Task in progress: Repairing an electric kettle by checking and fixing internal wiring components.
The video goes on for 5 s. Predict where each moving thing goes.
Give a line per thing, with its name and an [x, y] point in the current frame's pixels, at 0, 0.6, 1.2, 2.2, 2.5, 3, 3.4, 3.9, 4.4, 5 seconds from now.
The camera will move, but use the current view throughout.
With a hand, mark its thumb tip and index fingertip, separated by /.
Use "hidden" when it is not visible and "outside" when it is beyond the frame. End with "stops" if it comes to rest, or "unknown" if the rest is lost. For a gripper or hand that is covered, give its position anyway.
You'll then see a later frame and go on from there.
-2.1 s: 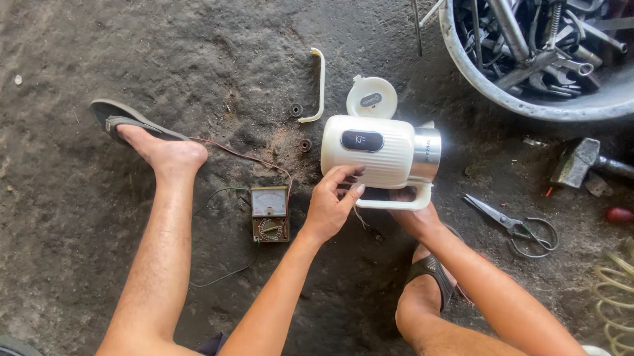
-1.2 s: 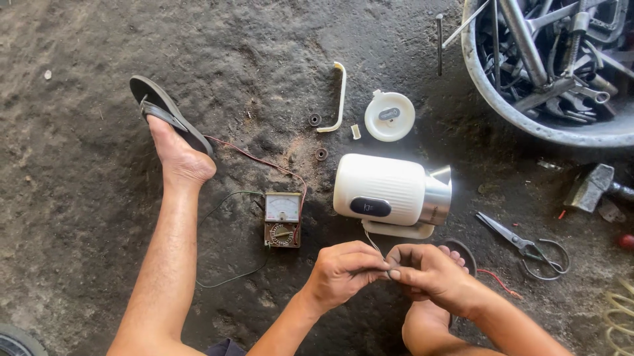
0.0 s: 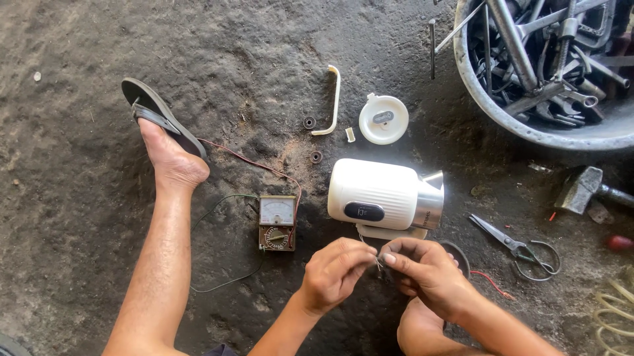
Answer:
small black switch piece: [380, 261] [388, 259] [393, 271] [393, 282] [398, 289] [395, 278] [396, 282] [397, 280] stops
left hand: [373, 259]/[370, 254] [377, 253]/[370, 248] [384, 272]/[381, 266] [379, 296]/[381, 289] [386, 297]/[383, 291] [386, 295]/[383, 291] [382, 293]/[377, 290] [384, 294]/[376, 275] [386, 287]/[377, 248] [387, 290]/[377, 260]
right hand: [389, 257]/[384, 259] [400, 258]/[391, 241] [399, 276]/[398, 270] [402, 287]/[400, 280] [404, 288]/[403, 280] [408, 291]/[401, 285] [405, 305]/[404, 285] [401, 303]/[399, 287] [403, 303]/[399, 285] [406, 300]/[400, 280]

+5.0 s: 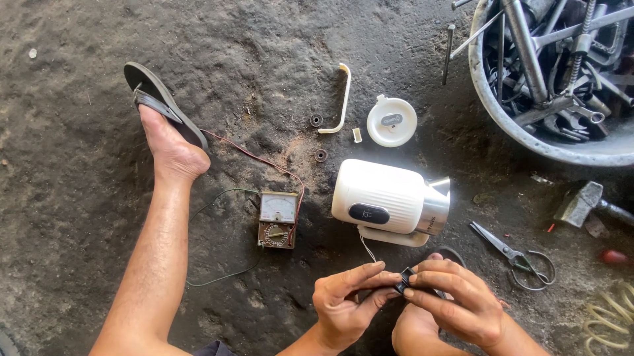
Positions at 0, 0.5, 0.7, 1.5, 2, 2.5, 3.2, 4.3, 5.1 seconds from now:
small black switch piece: [404, 280] [399, 278] [397, 278] [396, 277] [397, 276] [395, 273] [394, 266] [398, 257] [405, 257]
left hand: [391, 293]/[382, 263] [395, 296]/[378, 256] [396, 296]/[370, 253] [393, 291]/[363, 255] [394, 288]/[361, 250] [393, 287]/[361, 248] [392, 275]/[371, 238] [391, 259]/[374, 233] [397, 261]/[388, 229]
right hand: [412, 305]/[408, 285] [407, 300]/[402, 281] [407, 301]/[401, 282] [410, 307]/[403, 280] [412, 309]/[405, 279] [407, 294]/[401, 273] [404, 274]/[403, 260] [402, 265]/[401, 255] [410, 265]/[411, 255]

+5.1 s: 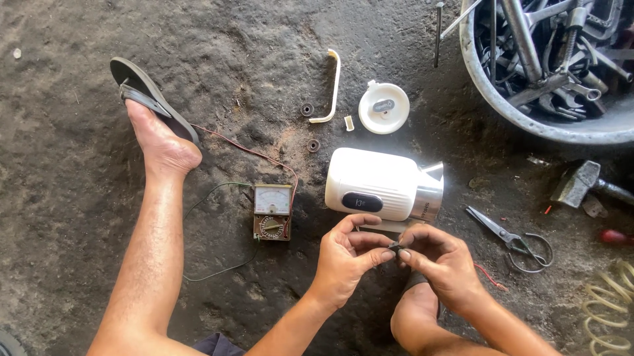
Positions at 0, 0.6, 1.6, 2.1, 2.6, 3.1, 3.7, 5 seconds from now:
small black switch piece: [396, 247] [400, 261] [387, 257] [386, 255] [385, 255] [384, 254] [360, 234] [353, 235]
left hand: [388, 252]/[379, 220] [390, 270]/[383, 224] [384, 267]/[358, 216] [380, 260]/[348, 202] [379, 262]/[346, 202] [378, 261]/[346, 204] [354, 239]/[319, 194] [346, 239]/[310, 188]
right hand: [403, 256]/[403, 245] [409, 276]/[407, 262] [399, 269]/[399, 256] [394, 267]/[397, 236] [393, 268]/[397, 234] [393, 266]/[395, 238] [385, 276]/[369, 268] [372, 252]/[370, 240]

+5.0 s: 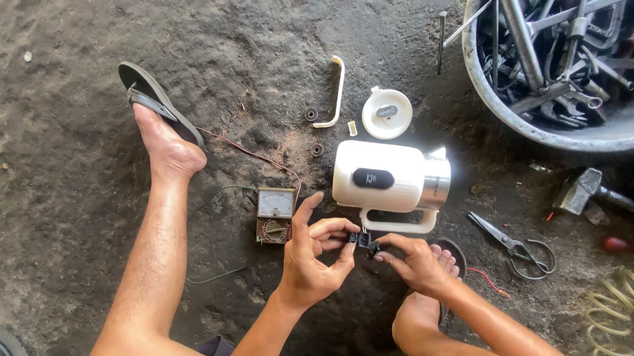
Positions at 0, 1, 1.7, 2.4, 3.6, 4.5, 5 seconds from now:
black wired kettle switch: [374, 248] [388, 210] [372, 218] [357, 230] [357, 240] [360, 246] [362, 250]
small black switch piece: [360, 239] [389, 231] [346, 232] [338, 239] [344, 238] [344, 245] [355, 252]
left hand: [353, 243]/[318, 192] [377, 237]/[375, 177] [343, 236]/[329, 174] [331, 241]/[318, 180] [337, 240]/[317, 188] [340, 247]/[322, 193] [356, 258]/[329, 198]
right hand: [379, 258]/[377, 245] [408, 225]/[394, 225] [377, 235]/[386, 214] [361, 243]/[364, 221] [358, 250]/[358, 233] [352, 269]/[351, 237] [366, 265]/[365, 251]

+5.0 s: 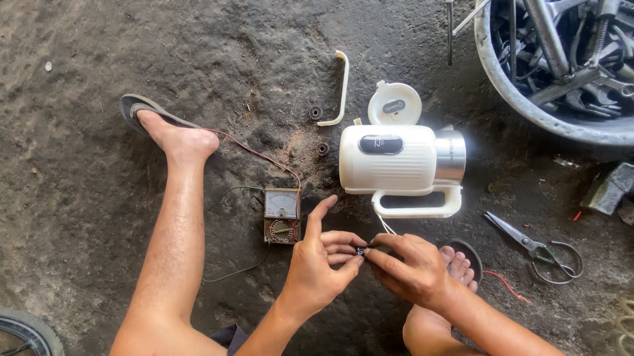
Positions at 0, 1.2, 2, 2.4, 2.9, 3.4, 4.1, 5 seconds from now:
black wired kettle switch: [368, 249] [388, 232] [393, 228] [391, 228] [391, 225] [392, 225] [380, 235] [381, 242]
left hand: [361, 257]/[333, 198] [383, 237]/[382, 230] [378, 225]/[384, 226] [382, 224]/[385, 225] [384, 222]/[386, 225] [379, 223]/[380, 225] [369, 228]/[368, 232] [372, 237]/[370, 237]
right hand: [373, 265]/[369, 251] [396, 231]/[390, 224] [398, 224]/[393, 220] [397, 224]/[394, 222] [399, 227]/[394, 223] [412, 230]/[391, 215] [385, 248]/[382, 224] [387, 253]/[389, 229]

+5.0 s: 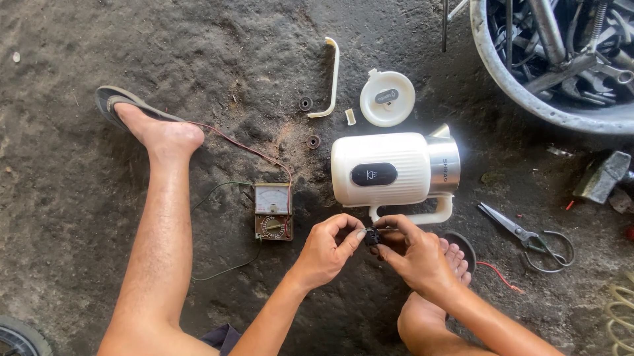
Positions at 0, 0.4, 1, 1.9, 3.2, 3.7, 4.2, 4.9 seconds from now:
black wired kettle switch: [372, 237] [374, 240] [375, 236] [383, 239] [393, 246] [390, 237] [386, 223] [394, 221]
left hand: [363, 232]/[362, 233] [363, 233]/[363, 235] [366, 232]/[367, 235] [370, 237]/[376, 239] [378, 255]/[378, 248] [384, 250]/[382, 246] [381, 239]/[379, 229] [382, 235]/[386, 226]
right hand: [379, 248]/[380, 224] [383, 245]/[381, 223] [374, 249]/[383, 222] [381, 248]/[386, 227] [388, 255]/[388, 234] [394, 251]/[392, 229] [391, 236]/[386, 212] [394, 232]/[394, 215]

